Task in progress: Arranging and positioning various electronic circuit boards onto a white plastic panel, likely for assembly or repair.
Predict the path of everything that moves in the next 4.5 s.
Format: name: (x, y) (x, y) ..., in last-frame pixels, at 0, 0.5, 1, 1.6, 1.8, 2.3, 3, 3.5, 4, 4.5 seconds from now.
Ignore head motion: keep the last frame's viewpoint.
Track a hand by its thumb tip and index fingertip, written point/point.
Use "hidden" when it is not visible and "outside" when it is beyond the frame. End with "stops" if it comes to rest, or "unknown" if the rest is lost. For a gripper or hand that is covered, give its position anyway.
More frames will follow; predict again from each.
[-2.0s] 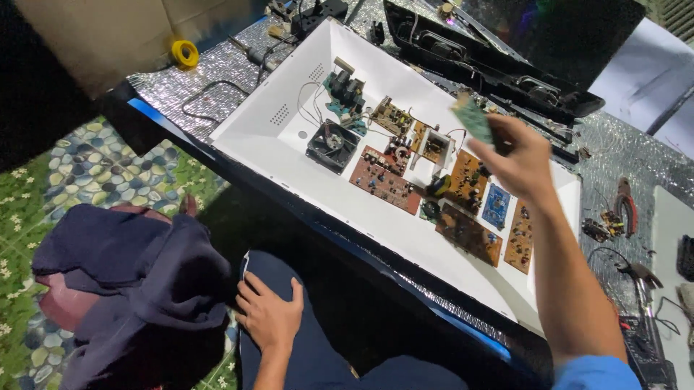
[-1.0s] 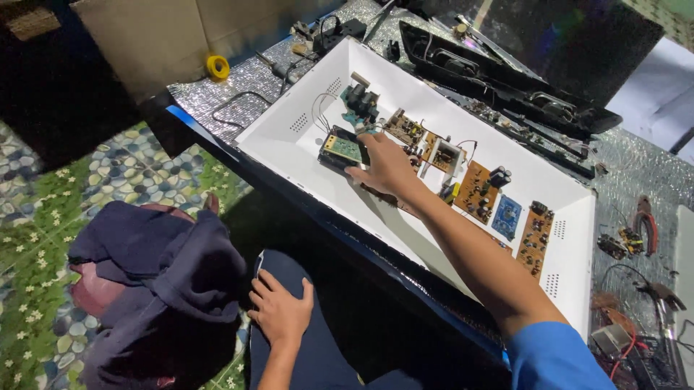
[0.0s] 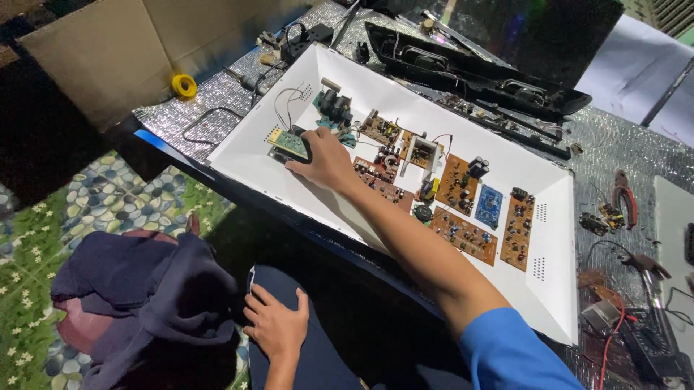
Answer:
long green circuit board: (290, 144) (362, 101) (576, 124) (631, 249) (625, 264) stops
black square cooling fan: (284, 153) (301, 149) stops
small tan circuit board with yellow transformer and wires: (381, 128) (381, 128) (381, 128) (381, 128) (381, 128) (381, 128) (369, 133) (366, 134) (367, 136) (377, 130)
right hand: (287, 164)/(302, 135) (363, 121)/(369, 96) (567, 140)/(579, 121) (619, 257)/(639, 255) (631, 235)/(659, 231) (395, 125)/(387, 113) (356, 106)/(357, 109) (356, 109)/(358, 116) (356, 111)/(357, 118) (367, 103)/(368, 106)

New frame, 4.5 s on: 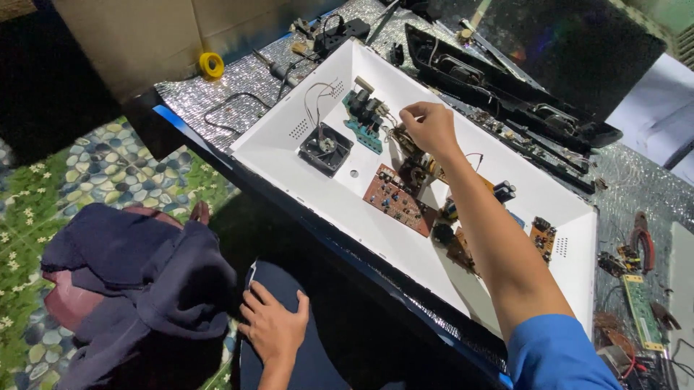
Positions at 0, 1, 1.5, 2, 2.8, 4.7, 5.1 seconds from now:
left hand: (299, 294)/(252, 285) (299, 294)/(252, 285) (299, 293)/(253, 284) (300, 293)/(253, 285) (303, 293)/(255, 284) (298, 288)/(254, 269) (289, 288)/(243, 272)
right hand: (402, 110)/(401, 113) (388, 107)/(385, 108) (388, 106)/(387, 109) (380, 95)/(373, 93) (378, 96)/(376, 96) (611, 328)/(624, 305) (624, 308)/(618, 297)

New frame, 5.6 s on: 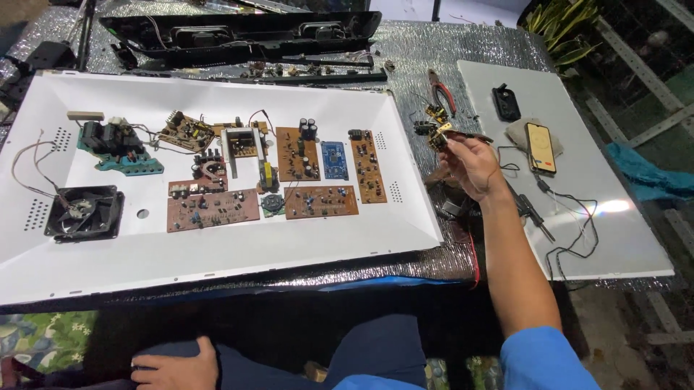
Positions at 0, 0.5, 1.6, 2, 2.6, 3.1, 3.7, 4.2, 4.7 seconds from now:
small round circuit board with wire: (438, 141) (442, 164) (439, 170) (445, 165) (248, 185) (137, 212) (133, 224) (137, 224) (156, 213)
left hand: (198, 339)/(134, 365) (205, 337)/(139, 360) (212, 333)/(147, 347) (212, 333)/(139, 353) (206, 338)/(138, 361) (196, 340)/(131, 367) stops
right hand: (437, 161)/(433, 155) (448, 166)/(446, 160) (457, 154)/(459, 151) (458, 156)/(461, 154) (249, 180)/(249, 168) (130, 201)/(134, 197) (135, 215)/(127, 208) (130, 184)/(136, 189) (162, 168)/(168, 181)

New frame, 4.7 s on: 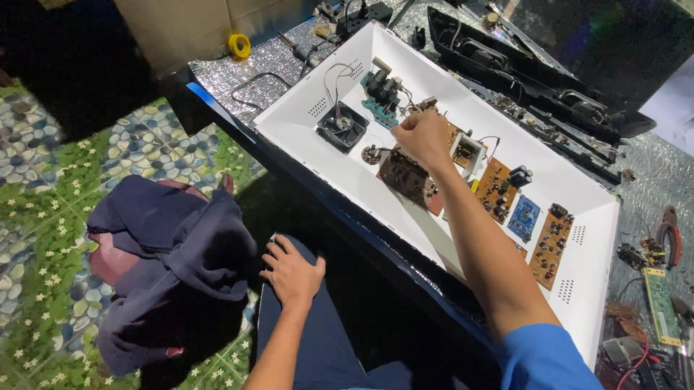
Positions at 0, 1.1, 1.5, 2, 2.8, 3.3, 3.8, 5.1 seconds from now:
left hand: (320, 257)/(278, 238) (320, 258)/(279, 238) (351, 241)/(333, 214) (389, 183)/(377, 157) (393, 182)/(372, 160) (410, 186)/(383, 166) (411, 188)/(369, 168) (413, 189)/(375, 166)
right hand: (401, 128)/(398, 140) (411, 130)/(402, 133) (408, 143)/(403, 139) (405, 137)/(402, 123) (386, 124)/(387, 113) (381, 123)/(384, 111) (396, 124)/(390, 114) (387, 123)/(381, 129)

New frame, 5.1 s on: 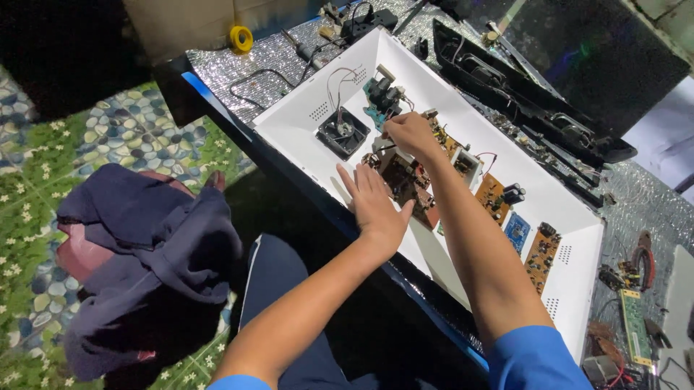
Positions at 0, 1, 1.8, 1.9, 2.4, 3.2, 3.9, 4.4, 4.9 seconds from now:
left hand: (412, 200)/(375, 173) (410, 201)/(375, 173) (410, 201)/(374, 175) (410, 201)/(374, 174) (422, 214)/(389, 172) (279, 276)/(253, 258) (301, 295)/(255, 274) (294, 288)/(261, 266) (379, 155)/(372, 124)
right hand: (388, 130)/(381, 136) (390, 130)/(384, 140) (393, 131)/(391, 143) (392, 131)/(393, 142) (387, 114)/(398, 112) (407, 105)/(405, 105) (398, 116)/(398, 121) (390, 124)/(391, 136) (403, 130)/(402, 134)

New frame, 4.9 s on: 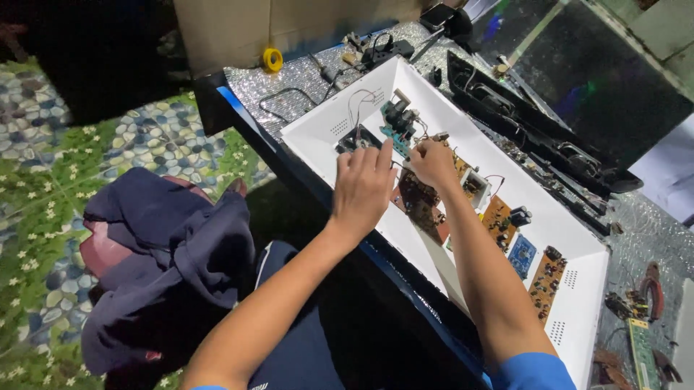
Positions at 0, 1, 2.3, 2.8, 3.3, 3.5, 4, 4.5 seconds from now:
left hand: (393, 171)/(388, 142) (387, 174)/(386, 175) (390, 175)/(389, 189) (389, 175)/(388, 189) (403, 173)/(396, 187) (372, 185)/(373, 194) (296, 294)/(265, 279) (306, 300)/(263, 282)
right hand: (414, 152)/(413, 155) (410, 151)/(409, 154) (413, 147)/(412, 152) (410, 144)/(409, 152) (409, 128)/(417, 135) (418, 138)/(422, 136) (396, 173)/(394, 162) (388, 173)/(387, 157)

